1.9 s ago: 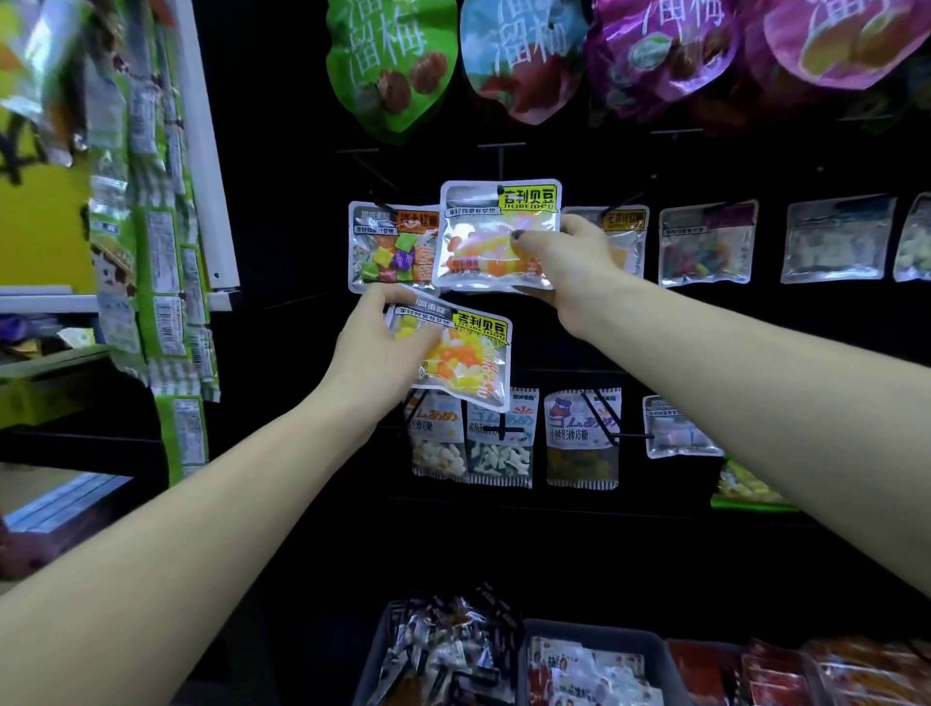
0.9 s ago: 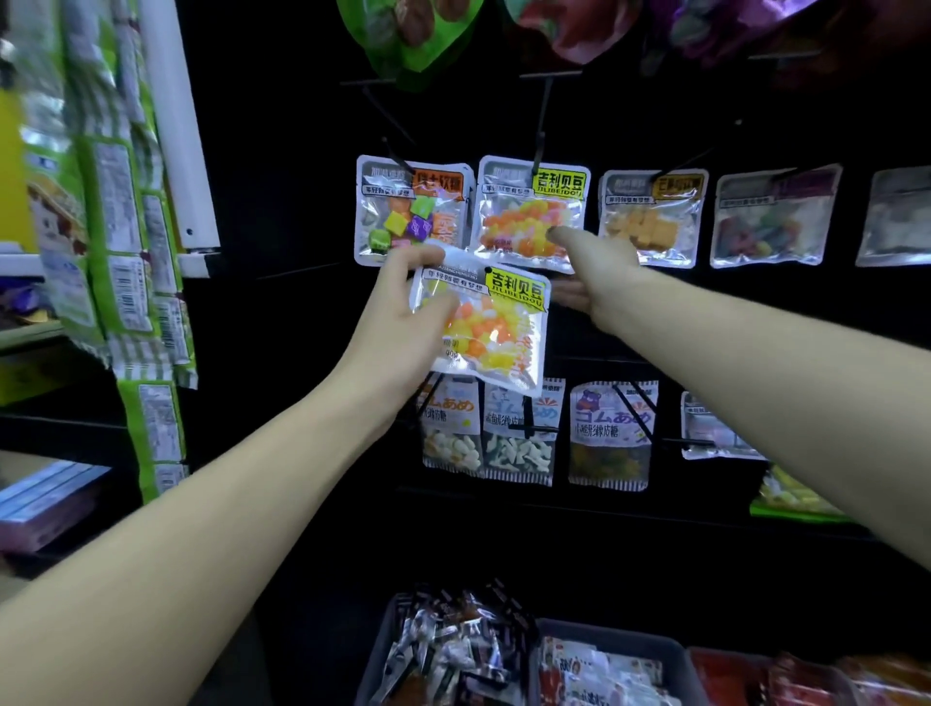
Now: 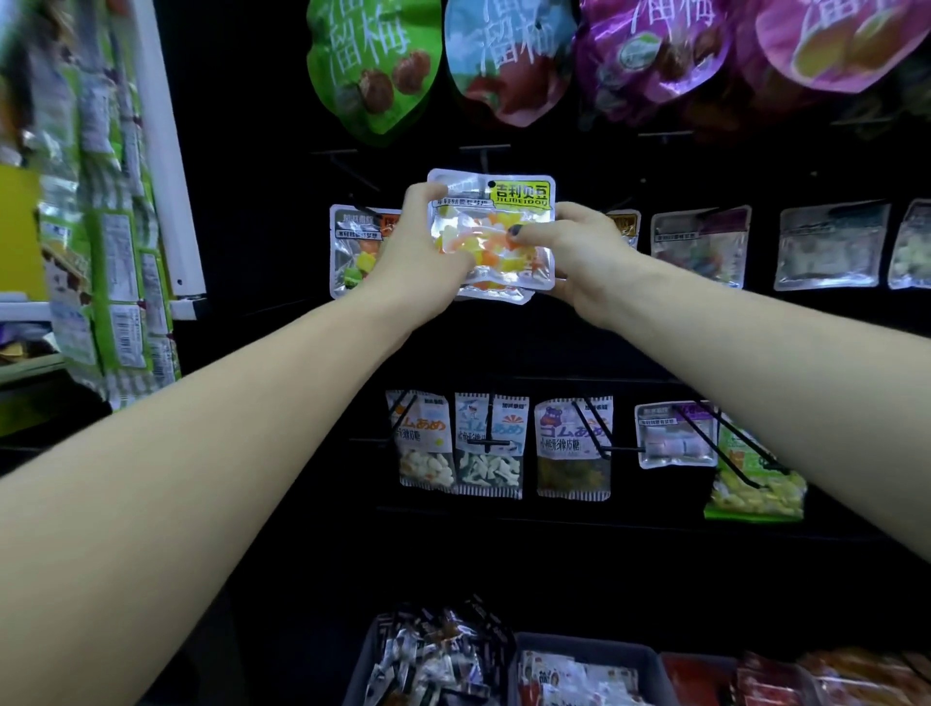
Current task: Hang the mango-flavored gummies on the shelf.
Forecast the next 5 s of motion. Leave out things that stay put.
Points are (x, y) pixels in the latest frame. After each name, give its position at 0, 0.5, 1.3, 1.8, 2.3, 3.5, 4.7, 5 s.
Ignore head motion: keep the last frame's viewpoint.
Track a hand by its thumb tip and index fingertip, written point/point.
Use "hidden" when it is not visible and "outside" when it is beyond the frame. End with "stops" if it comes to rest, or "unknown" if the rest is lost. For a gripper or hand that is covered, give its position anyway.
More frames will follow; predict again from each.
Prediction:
jelly bean pouch with yellow label: (492, 231) (483, 245) (485, 253) stops
left hand: (465, 261)/(449, 192) (458, 267)/(438, 208) (469, 276)/(439, 239) (468, 284)/(437, 240) (537, 451)/(526, 390) outside outside outside
right hand: (508, 245)/(513, 228) (491, 254)/(508, 252) (501, 259)/(523, 253) (513, 271)/(557, 251) (605, 429)/(615, 408) outside outside outside

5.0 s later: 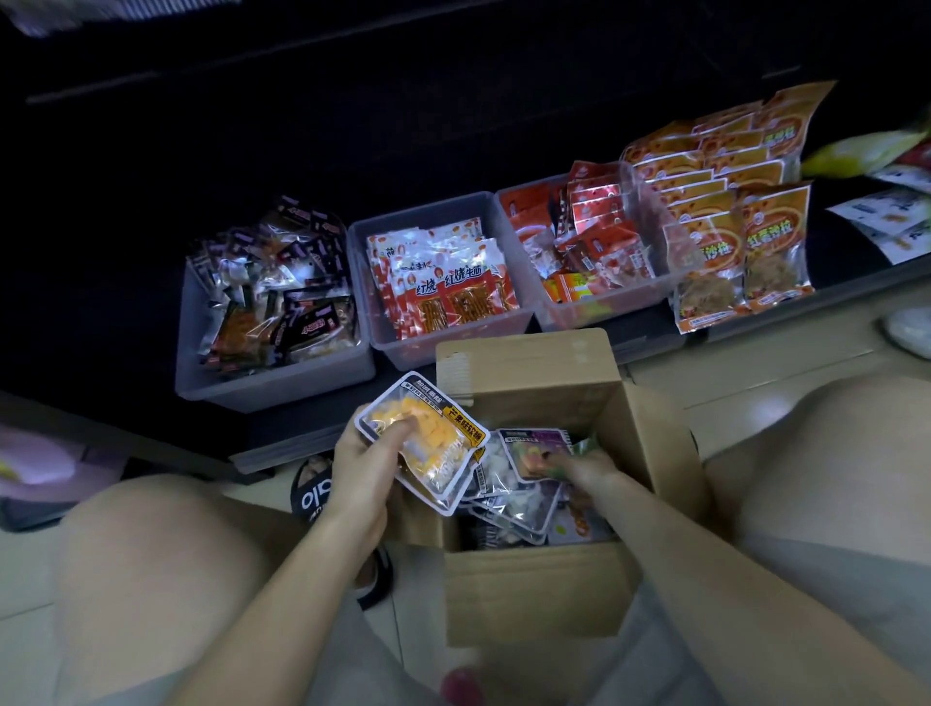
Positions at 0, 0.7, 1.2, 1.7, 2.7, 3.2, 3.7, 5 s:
mango gummy pouch with orange label: (422, 437) (406, 416) (410, 214) outside hidden hidden outside hidden
mango gummy pouch with orange label: (433, 466) (417, 443) hidden hidden hidden hidden hidden hidden
colorful gummy pouch with pink label: (535, 454) (540, 436) (527, 292) outside hidden hidden hidden hidden
left hand: (414, 427)/(409, 411) (390, 409)/(386, 398) (436, 243)/(427, 241) outside unknown
right hand: (531, 462)/(560, 471) (562, 466)/(544, 433) (542, 299)/(522, 275) outside unknown

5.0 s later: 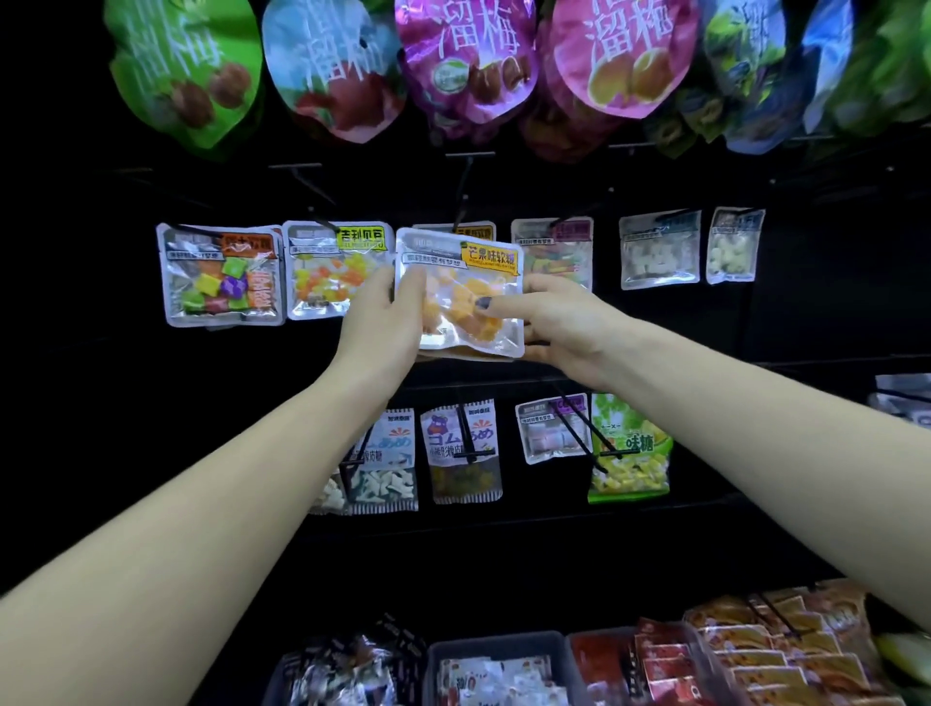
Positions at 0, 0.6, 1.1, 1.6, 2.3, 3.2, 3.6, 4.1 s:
mango gummy pouch with orange label: (460, 294) (470, 254) (462, 242) (465, 256) (458, 258) hidden hidden hidden
mango gummy pouch with orange label: hidden (438, 327) (435, 323) (426, 339) (425, 350) (467, 256) (470, 246) (472, 241)
left hand: (414, 266)/(421, 302) (416, 265)/(402, 308) (427, 291)/(405, 299) (428, 313)/(410, 314) (414, 350)/(405, 335) (453, 277)/(396, 206) (459, 260)/(410, 195) (459, 253)/(409, 194)
right hand: (476, 310)/(483, 304) (497, 273)/(492, 256) (480, 258)/(481, 248) (474, 262)/(491, 252) (467, 263)/(494, 268) (493, 283)/(501, 263) (493, 266)/(496, 255) (496, 260)/(493, 256)

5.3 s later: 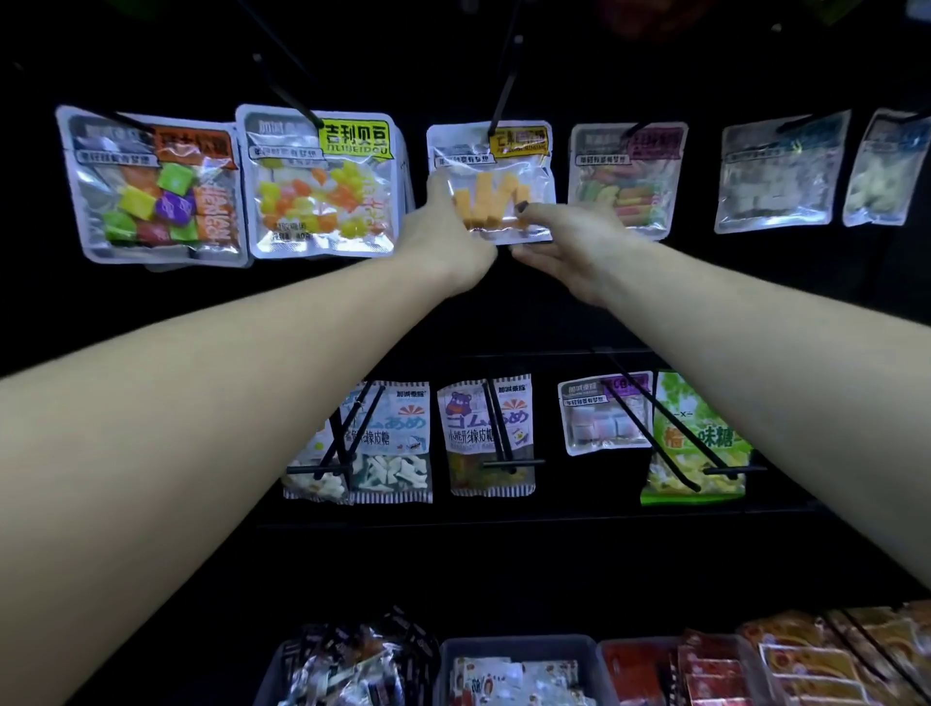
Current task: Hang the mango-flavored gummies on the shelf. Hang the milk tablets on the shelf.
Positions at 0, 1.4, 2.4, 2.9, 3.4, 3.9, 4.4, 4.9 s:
left hand: (476, 241)/(437, 162) outside outside outside outside outside outside outside
right hand: (515, 214)/(526, 220) outside outside outside outside outside outside outside

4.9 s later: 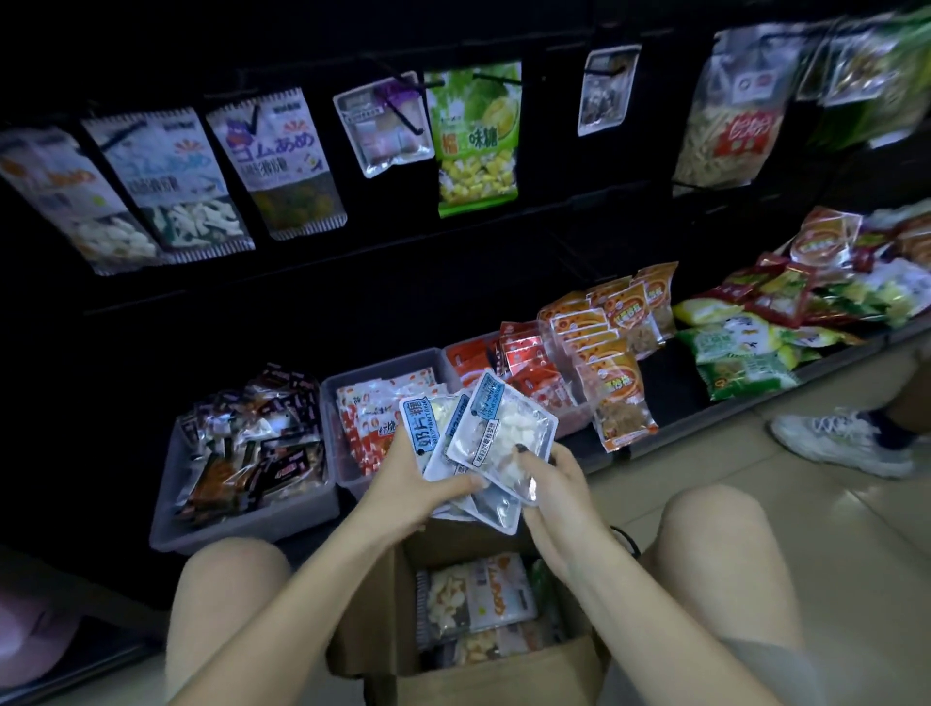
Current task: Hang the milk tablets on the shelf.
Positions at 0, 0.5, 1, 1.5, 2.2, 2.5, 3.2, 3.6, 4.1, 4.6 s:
white gummy pouch with blue label: (502, 437) (538, 345) (562, 103) outside outside outside outside outside outside outside
white gummy pouch with blue label: (473, 469) (475, 359) (483, 118) outside outside outside outside outside outside outside
milk tablet pouch with blue label: (433, 434) (442, 320) (446, 64) outside outside outside outside outside outside outside
left hand: (482, 481)/(447, 416) (473, 378)/(463, 316) (490, 142)/(482, 57) outside outside outside outside outside outside outside
right hand: (514, 459)/(514, 445) (547, 377)/(587, 321) (557, 164)/(579, 154) outside outside outside outside outside outside outside

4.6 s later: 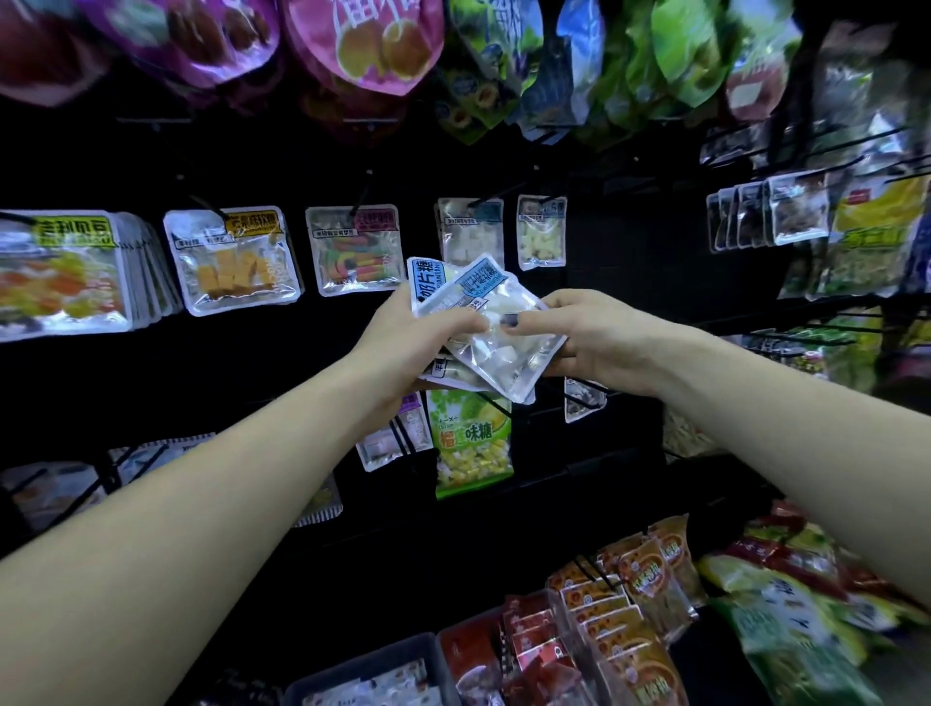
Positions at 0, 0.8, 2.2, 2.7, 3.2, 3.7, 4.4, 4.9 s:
white gummy pouch with blue label: (492, 328) (546, 212) (522, 223) (483, 235) (474, 232) stops
milk tablet pouch with blue label: (435, 291) (457, 301) (475, 304) (453, 322) (461, 309) (500, 309) (558, 353) (631, 266)
milk tablet pouch with blue label: (465, 376) (464, 365) (481, 363) (456, 376) (463, 366) (491, 374) (491, 321) (545, 330)
left hand: (486, 324)/(472, 297) (456, 306)/(440, 281) (476, 311)/(464, 289) (449, 329)/(443, 309) (461, 315)/(453, 293) (500, 317)/(483, 297) (514, 304)/(498, 257) (555, 308)/(532, 270)
right hand: (503, 329)/(526, 327) (559, 230)/(570, 228) (531, 229)/(544, 232) (486, 237)/(515, 240) (499, 250)/(526, 261) (510, 313)/(509, 312) (574, 350)/(567, 342) (654, 284)/(642, 255)

